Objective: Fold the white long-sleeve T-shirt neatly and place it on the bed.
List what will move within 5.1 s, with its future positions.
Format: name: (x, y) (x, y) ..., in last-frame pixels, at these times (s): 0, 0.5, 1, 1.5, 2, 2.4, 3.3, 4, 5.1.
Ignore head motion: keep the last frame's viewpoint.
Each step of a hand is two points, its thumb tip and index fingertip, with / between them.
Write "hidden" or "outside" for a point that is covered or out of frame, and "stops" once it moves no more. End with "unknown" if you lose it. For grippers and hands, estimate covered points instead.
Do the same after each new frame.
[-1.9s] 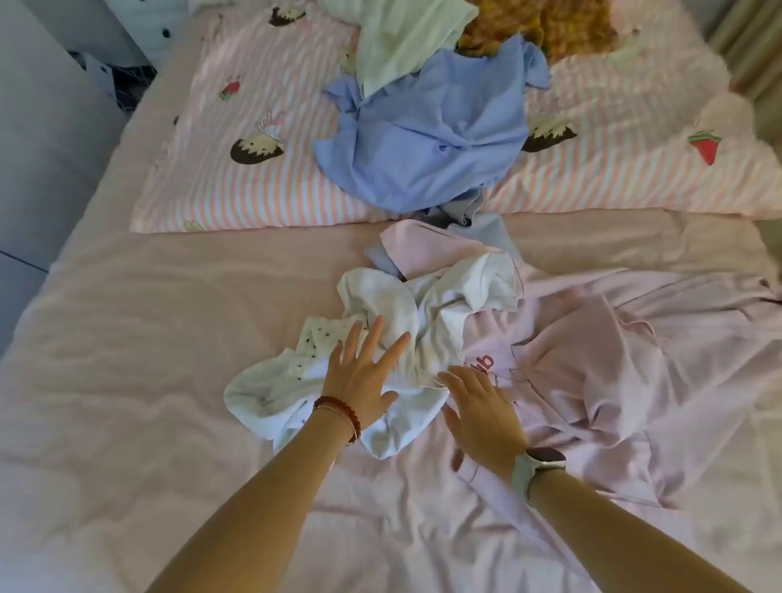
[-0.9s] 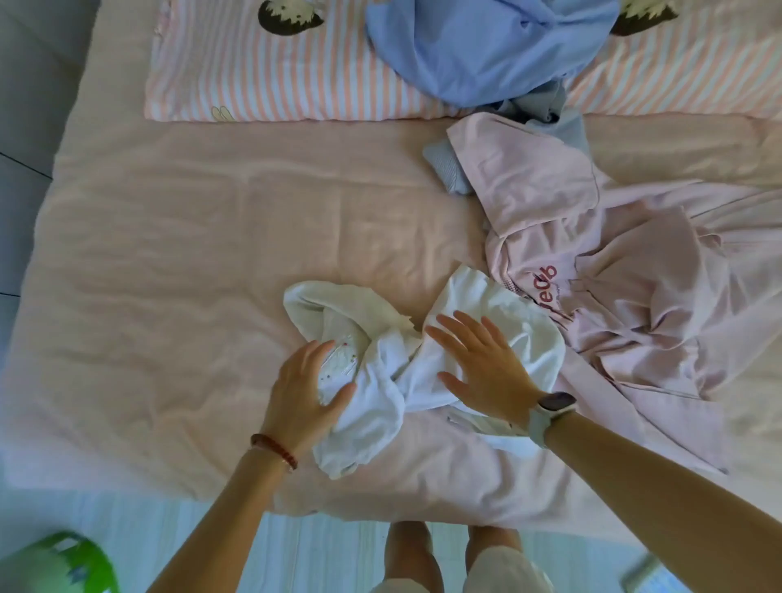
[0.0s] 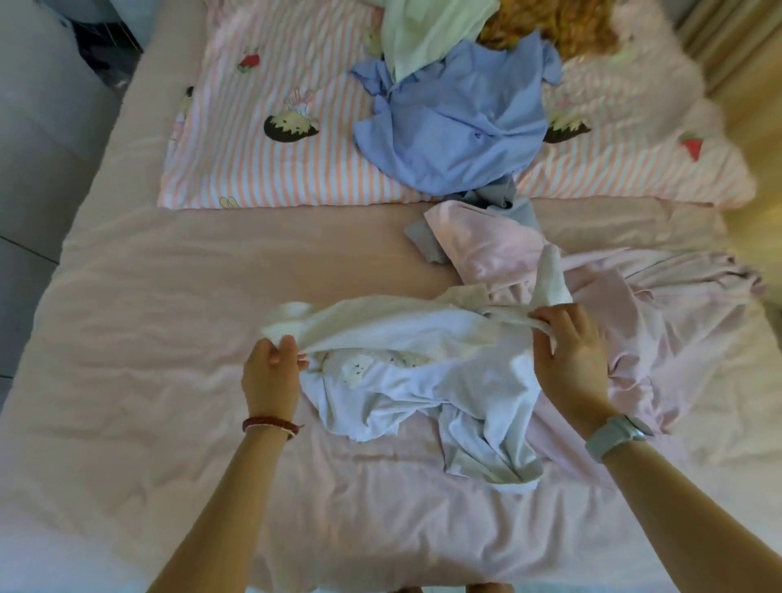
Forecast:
white long-sleeve T-shirt: (422, 367) (427, 373) (426, 371) (424, 378) (411, 383) (374, 459) outside outside (319, 388)
left hand: (288, 337)/(295, 354) (377, 371)/(359, 327) (363, 413)/(366, 407) (381, 413)/(382, 419) (340, 417)/(342, 390) (222, 462)/(238, 439) unknown
right hand: (544, 328)/(537, 317) (448, 385)/(451, 351) (425, 414)/(403, 380) (424, 458)/(420, 411) (410, 389)/(397, 367) (322, 417)/(310, 405) unknown

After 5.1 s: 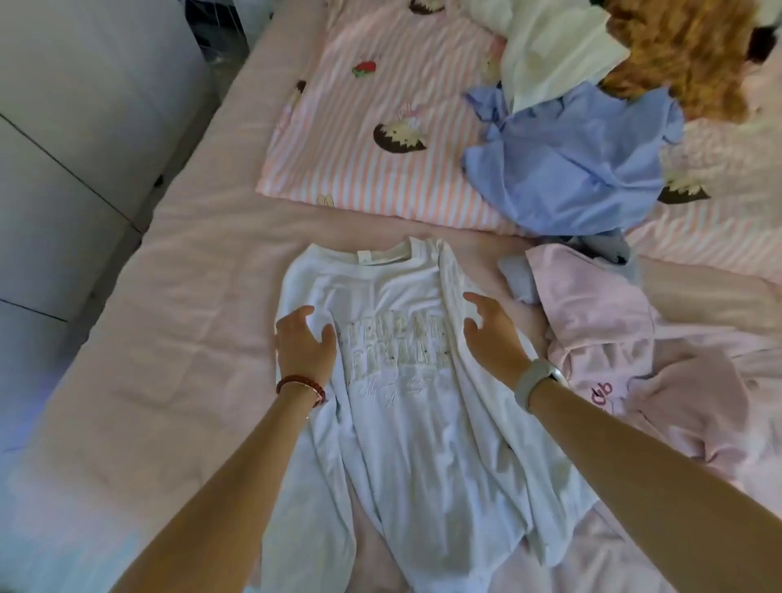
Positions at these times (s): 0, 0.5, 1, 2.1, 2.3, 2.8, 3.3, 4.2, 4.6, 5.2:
white long-sleeve T-shirt: (403, 416) (405, 407) (414, 420) (405, 428) (407, 425) (421, 435) (437, 426) (435, 431) (438, 433) (418, 421)
left hand: (329, 326)/(311, 308) (352, 506)/(355, 515) (338, 512)/(338, 516) outside (372, 586)/(347, 543) (509, 547)/(490, 491) (522, 559)/(501, 510) (508, 589)/(489, 532) outside/(502, 559) (477, 591)/(475, 536)
right hand: (471, 319)/(466, 294) (425, 549)/(421, 498) (492, 496)/(488, 490) (474, 557)/(460, 518) (511, 536)/(518, 489) (586, 472)/(588, 478) (610, 487)/(608, 464) (622, 545)/(636, 569) (669, 575)/(668, 567) (545, 577)/(529, 527)

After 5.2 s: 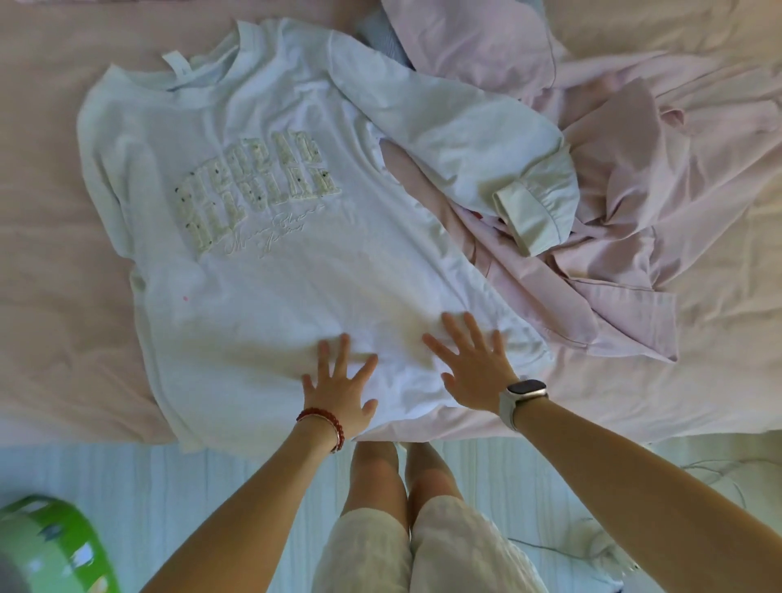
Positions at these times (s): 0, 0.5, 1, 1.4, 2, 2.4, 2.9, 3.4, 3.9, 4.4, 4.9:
white long-sleeve T-shirt: (287, 251) (284, 235) (302, 210) (289, 246) (283, 245) (279, 246) (283, 249) (282, 245) (281, 241) (292, 244) (301, 246)
left hand: (375, 394)/(374, 350) (385, 256)/(379, 209) (396, 181)/(399, 182) (181, 170)/(231, 194) (267, 250)/(263, 264) (234, 244)/(230, 245) (269, 99)/(267, 114) (260, 200)/(256, 199) (228, 279)/(222, 288) (230, 354)/(219, 349) (131, 340)/(134, 341)
right hand: (439, 368)/(425, 330) (490, 217)/(512, 179) (598, 96)/(579, 121) (246, 252)/(233, 255) (376, 231)/(379, 226) (363, 215)/(368, 214) (361, 161)/(362, 170) (332, 229)/(336, 225) (298, 310)/(297, 320) (299, 363)/(306, 360) (234, 377)/(236, 359)

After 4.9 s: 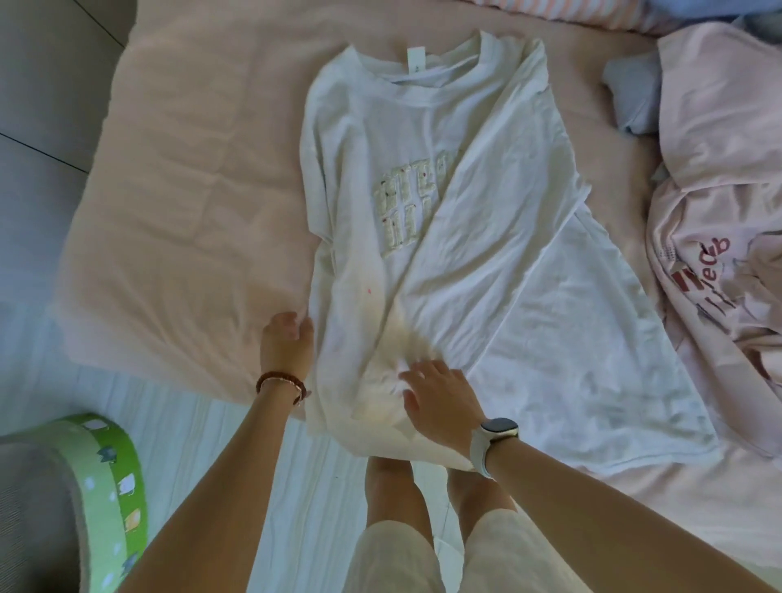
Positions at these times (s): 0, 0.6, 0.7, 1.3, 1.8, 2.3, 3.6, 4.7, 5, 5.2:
white long-sleeve T-shirt: (464, 263) (464, 259) (461, 260) (447, 266) (462, 259) (457, 265) (449, 262) (460, 250) stops
left hand: (306, 317)/(302, 318) (156, 317)/(161, 323) (142, 305)/(150, 312) (218, 321)/(230, 315) (343, 198)/(352, 167) (296, 151)/(282, 163) (397, 152)/(397, 120) (501, 314)/(482, 259) (518, 335)/(508, 282) (510, 338)/(509, 287)
right hand: (403, 384)/(397, 364) (358, 328)/(361, 300) (343, 318)/(344, 295) (264, 315)/(262, 317) (408, 296)/(416, 306) (441, 261)/(425, 260) (639, 328)/(621, 322) (639, 354)/(640, 359) (663, 373)/(674, 353) (612, 351)/(619, 310)

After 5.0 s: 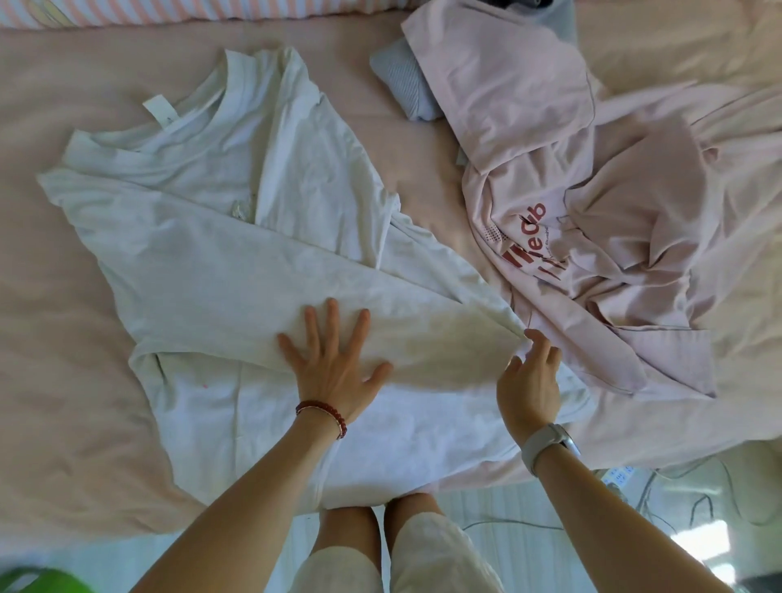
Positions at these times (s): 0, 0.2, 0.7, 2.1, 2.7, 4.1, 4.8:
white long-sleeve T-shirt: (293, 293) (290, 296) (290, 296) (308, 350) (357, 367) (346, 367) (305, 327)
left hand: (384, 363)/(360, 311) (378, 369)/(362, 316) (174, 234)/(154, 200) (132, 331)/(129, 312) (295, 481)/(289, 467) (164, 313)/(150, 312) (107, 382)/(101, 356)
right hand: (520, 356)/(527, 331) (468, 354)/(462, 312) (315, 213)/(311, 192) (333, 207)/(343, 204) (448, 384)/(419, 367) (366, 198)/(371, 182) (420, 219)/(412, 208)

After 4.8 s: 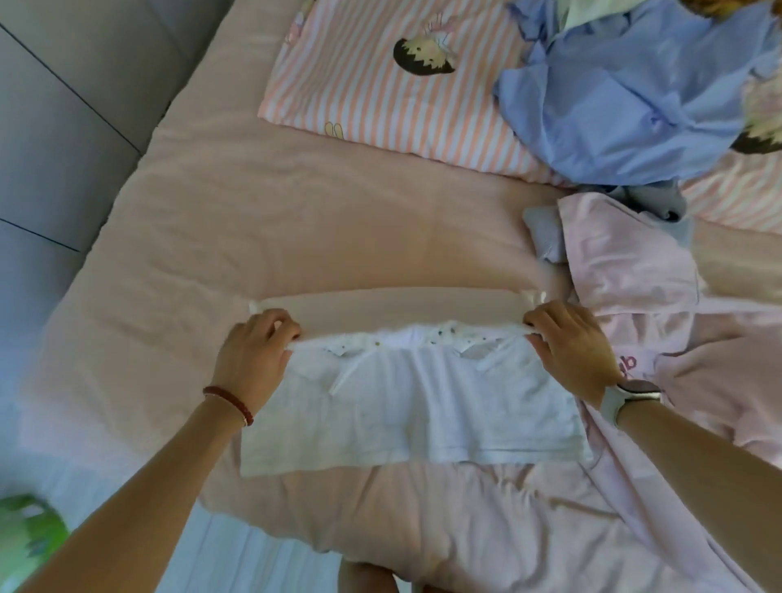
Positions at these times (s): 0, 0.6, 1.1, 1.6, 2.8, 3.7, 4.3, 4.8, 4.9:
white long-sleeve T-shirt: (413, 379) (410, 386) (414, 384) (412, 386) (398, 390) (405, 391) (409, 392) stops
left hand: (273, 360)/(285, 341) (301, 471)/(303, 456) (271, 437)/(276, 441) (277, 446)/(258, 437) (455, 445)/(463, 403) (462, 432)/(466, 395) (461, 432)/(465, 395) (483, 459)/(491, 421) (475, 452)/(485, 421)
right hand: (537, 332)/(535, 322) (548, 437)/(542, 431) (484, 419)/(484, 386) (505, 410)/(507, 382) (543, 385)/(562, 383) (567, 430)/(569, 431) (606, 423)/(609, 429) (545, 393)/(550, 390) (544, 388)/(542, 381)

